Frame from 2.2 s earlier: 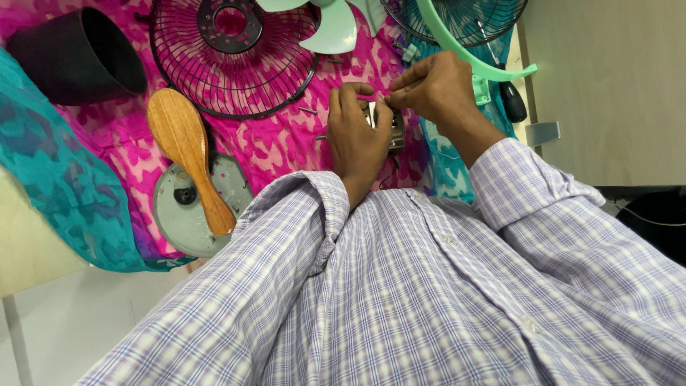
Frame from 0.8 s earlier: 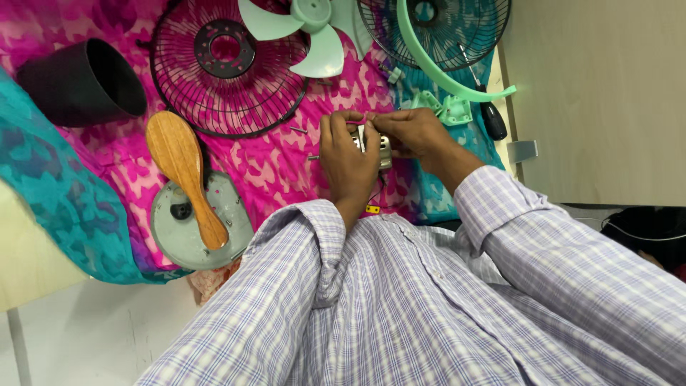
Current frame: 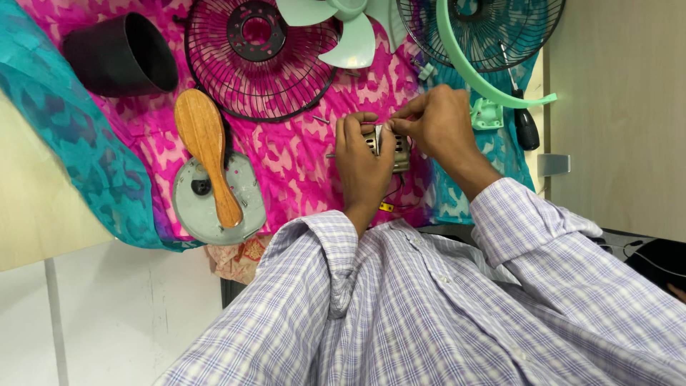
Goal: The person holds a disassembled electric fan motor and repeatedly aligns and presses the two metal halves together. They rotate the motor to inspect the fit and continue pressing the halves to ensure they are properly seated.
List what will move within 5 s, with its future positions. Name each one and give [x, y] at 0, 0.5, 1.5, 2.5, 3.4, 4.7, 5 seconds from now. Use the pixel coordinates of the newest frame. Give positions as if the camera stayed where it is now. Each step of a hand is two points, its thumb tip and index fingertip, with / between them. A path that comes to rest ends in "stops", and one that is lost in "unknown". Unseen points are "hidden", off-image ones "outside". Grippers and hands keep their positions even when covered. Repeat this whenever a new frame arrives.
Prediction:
silver metal fan motor: [385, 148] [385, 151] [392, 154] [398, 159] stops
left hand: [386, 127]/[371, 118] [389, 129]/[375, 120] [397, 128]/[385, 125] [406, 132]/[391, 125] [406, 134]/[390, 127] [410, 133]/[394, 126] [411, 132]/[395, 124]
right hand: [392, 123]/[397, 110] [401, 125]/[395, 116] [404, 126]/[413, 120] [412, 136]/[420, 129] [413, 139]/[417, 136] stops

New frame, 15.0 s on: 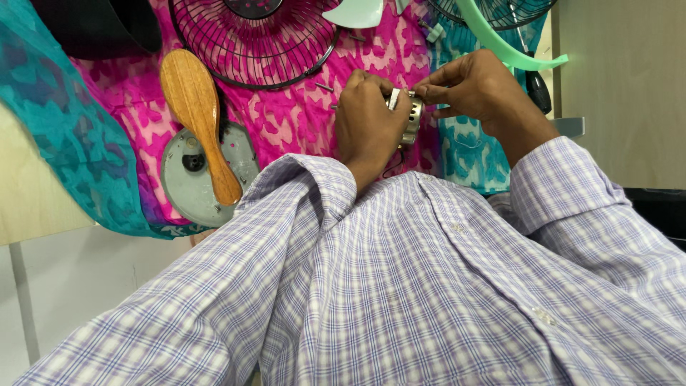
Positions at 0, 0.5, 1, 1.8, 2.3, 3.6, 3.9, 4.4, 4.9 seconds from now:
silver metal fan motor: [396, 118] [396, 117] [395, 114] [398, 119] [400, 119] [405, 130] [404, 135] [405, 126] [397, 122]
left hand: [404, 93]/[391, 94] [404, 91]/[388, 94] [404, 89]/[386, 92] [407, 94]/[391, 95] [411, 96]/[395, 97] [413, 106]/[393, 105] [415, 109]/[396, 109] [416, 102]/[397, 105] [407, 95]/[389, 96]
right hand: [420, 93]/[421, 90] [418, 90]/[414, 90] [421, 79]/[408, 88] [419, 91]/[414, 93] [425, 100]/[427, 97] [424, 108]/[425, 103] [428, 115]/[434, 108] [422, 106]/[426, 97] [418, 98]/[410, 97]

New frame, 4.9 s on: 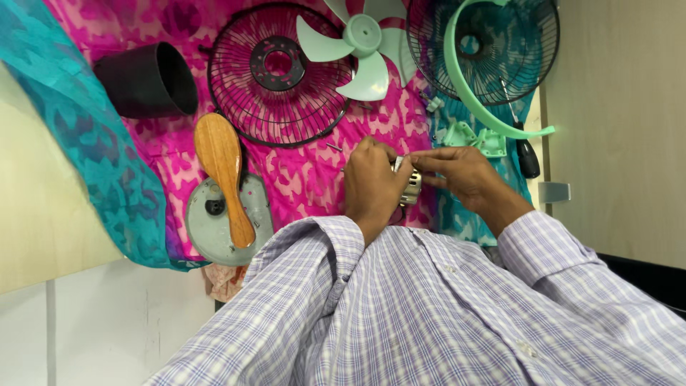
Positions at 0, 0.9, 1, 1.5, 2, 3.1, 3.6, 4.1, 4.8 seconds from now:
silver metal fan motor: [399, 180] [413, 173] [408, 173] [405, 168] [403, 168] [404, 168] [411, 168] [409, 161] [404, 159]
left hand: [408, 159]/[391, 158] [429, 166]/[400, 149] [421, 168]/[392, 156] [414, 153]/[394, 150] [413, 154]/[393, 149] [414, 153]/[398, 150] [422, 151]/[408, 147] [415, 145]/[400, 145] [411, 144]/[394, 145]
right hand: [418, 158]/[411, 156] [422, 143]/[406, 149] [421, 149]/[405, 153] [428, 152]/[426, 144] [424, 155]/[423, 148] [427, 153]/[424, 145] [432, 154]/[431, 147] [431, 148]/[428, 140] [425, 148]/[423, 142]

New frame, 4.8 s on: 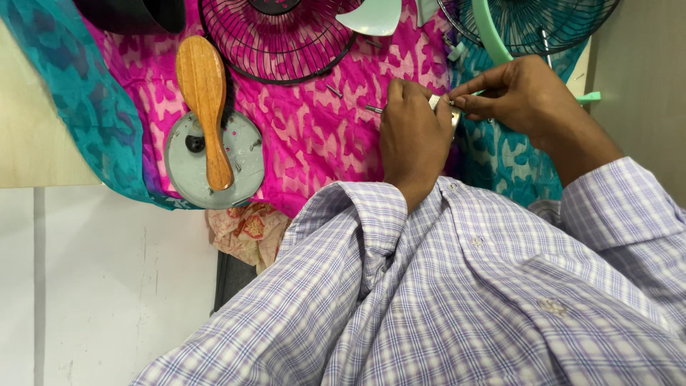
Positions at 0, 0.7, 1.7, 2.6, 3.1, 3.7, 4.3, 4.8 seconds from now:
right hand: [461, 106]/[459, 98] [457, 92]/[449, 92] [453, 90]/[438, 88] [455, 98]/[442, 85] [467, 89]/[444, 86] [458, 90]/[443, 91] [462, 99]/[459, 95] [455, 100]/[458, 94]

